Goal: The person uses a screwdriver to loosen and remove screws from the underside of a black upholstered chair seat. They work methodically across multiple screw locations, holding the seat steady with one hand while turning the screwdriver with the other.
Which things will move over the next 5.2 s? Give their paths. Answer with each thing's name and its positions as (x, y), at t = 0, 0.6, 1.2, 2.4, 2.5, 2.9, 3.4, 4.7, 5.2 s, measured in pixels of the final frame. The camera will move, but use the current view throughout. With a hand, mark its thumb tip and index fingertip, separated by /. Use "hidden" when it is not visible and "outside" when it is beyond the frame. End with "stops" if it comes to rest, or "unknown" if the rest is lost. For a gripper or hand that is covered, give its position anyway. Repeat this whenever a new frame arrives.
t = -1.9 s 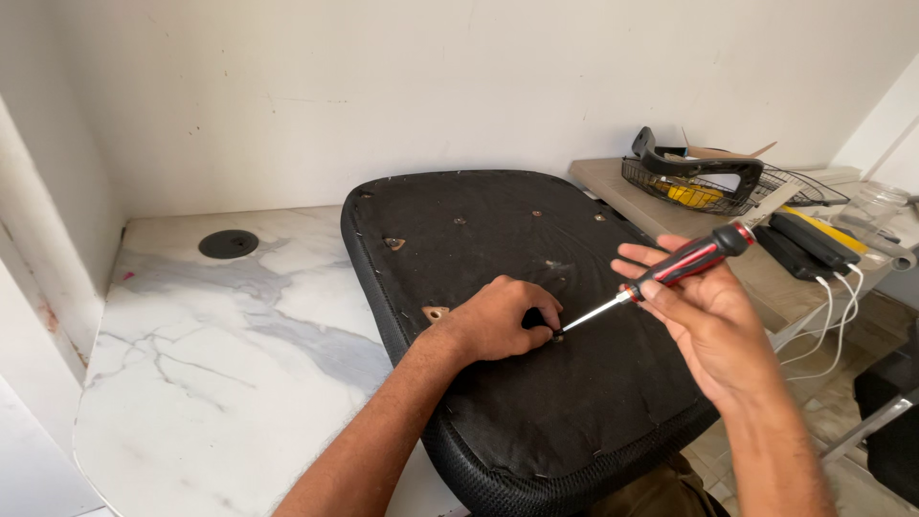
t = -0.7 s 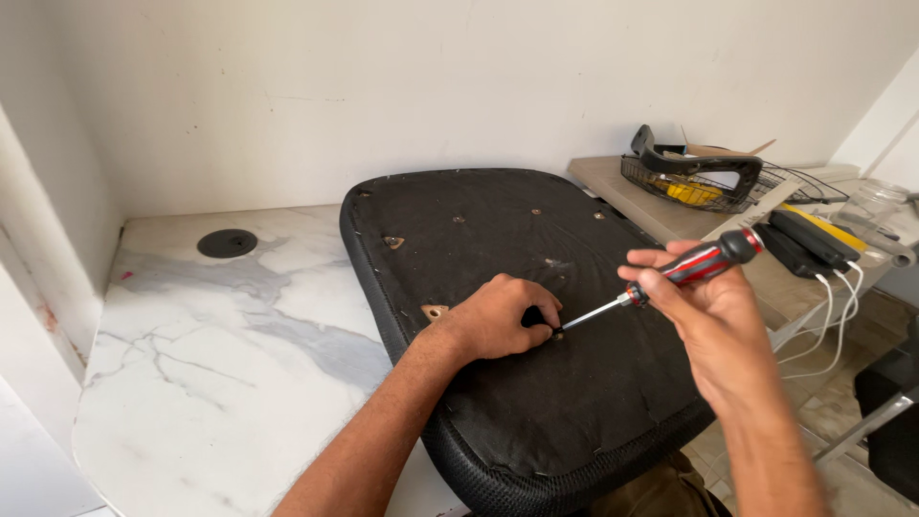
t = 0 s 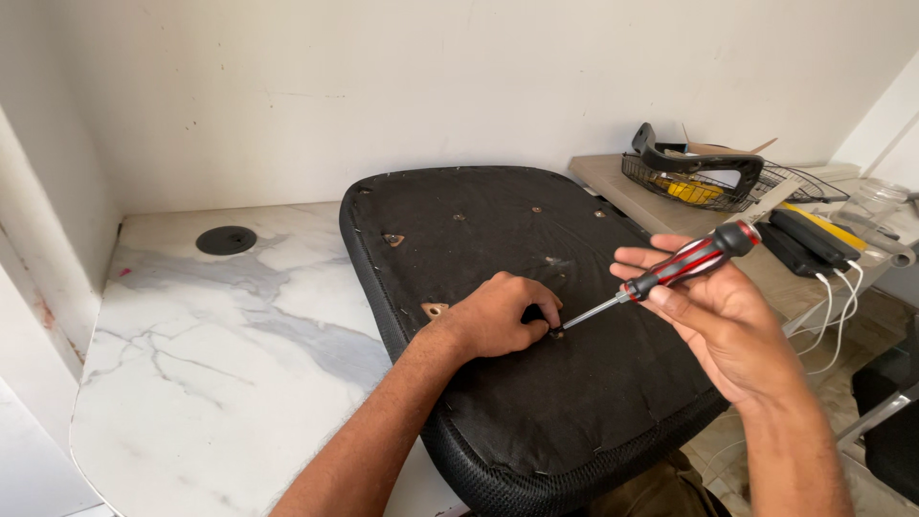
right hand: (655, 298)/(652, 252) (656, 290)/(654, 249) (658, 276)/(661, 241) (665, 279)/(679, 245) (659, 294)/(657, 247) (655, 276)/(657, 253) (658, 290)/(656, 246) (656, 286)/(652, 260) (660, 290)/(657, 248)

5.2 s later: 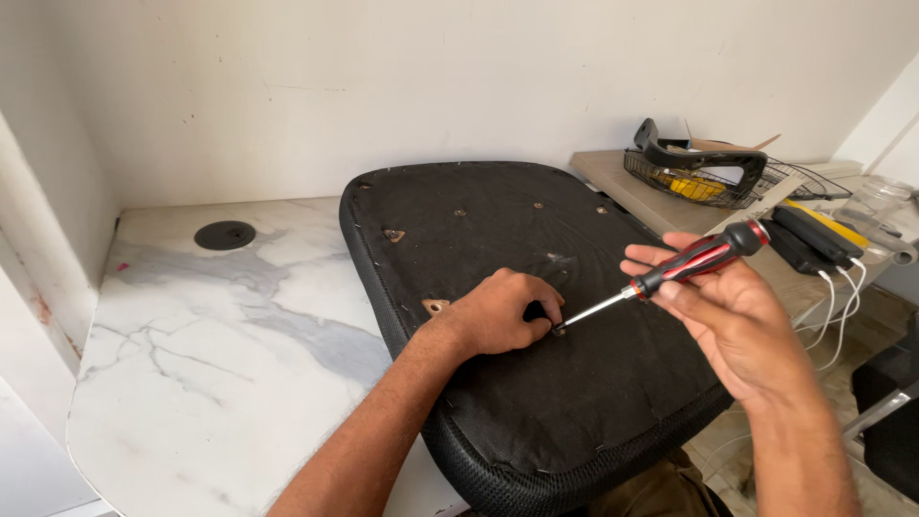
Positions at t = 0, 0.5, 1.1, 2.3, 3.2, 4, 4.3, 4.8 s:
right hand: (664, 289)/(661, 247) (671, 273)/(682, 248) (673, 274)/(682, 247) (670, 269)/(682, 245) (669, 274)/(671, 258) (674, 284)/(678, 243) (676, 285)/(678, 243) (679, 270)/(689, 252)

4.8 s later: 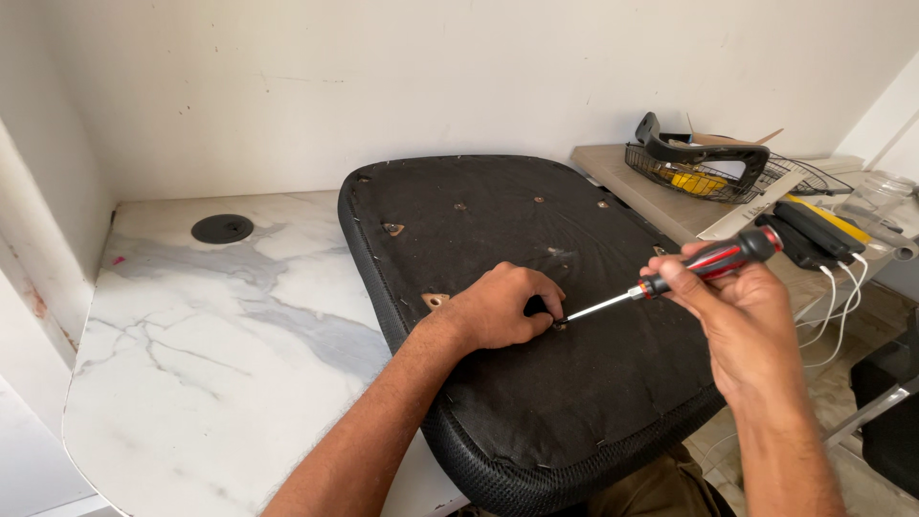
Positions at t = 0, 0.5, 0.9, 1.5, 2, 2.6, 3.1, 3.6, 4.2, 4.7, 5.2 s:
left hand: (547, 319)/(557, 316) (546, 318)/(557, 316) (547, 319)/(556, 315) (547, 319)/(556, 315) (546, 319)/(555, 316) (546, 319)/(556, 315) (547, 321)/(556, 317) (545, 318)/(556, 316) (477, 239)/(465, 239) (441, 246)/(436, 238) (432, 244)/(436, 235)
right hand: (681, 266)/(691, 249) (660, 283)/(662, 252) (679, 268)/(685, 249) (680, 268)/(687, 252) (667, 282)/(663, 252) (664, 281)/(664, 252) (667, 284)/(670, 243) (678, 274)/(683, 255) (676, 282)/(678, 252) (675, 277)/(685, 244) (665, 281)/(663, 252)

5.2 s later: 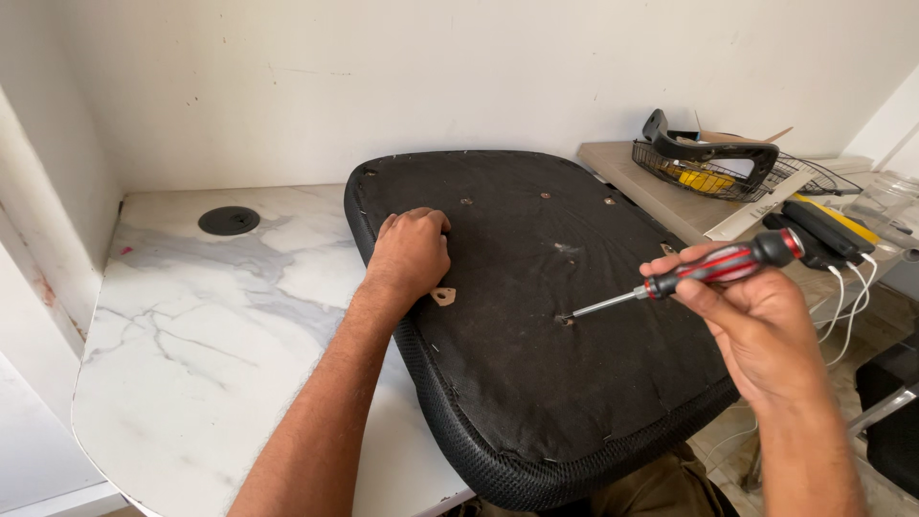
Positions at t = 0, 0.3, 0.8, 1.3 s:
left hand: (439, 239)/(442, 231) (444, 239)/(446, 232) (562, 323)/(563, 313) (560, 319)/(565, 312)
right hand: (676, 281)/(674, 252) (680, 281)/(683, 254) (693, 278)/(700, 247) (688, 272)/(697, 256)

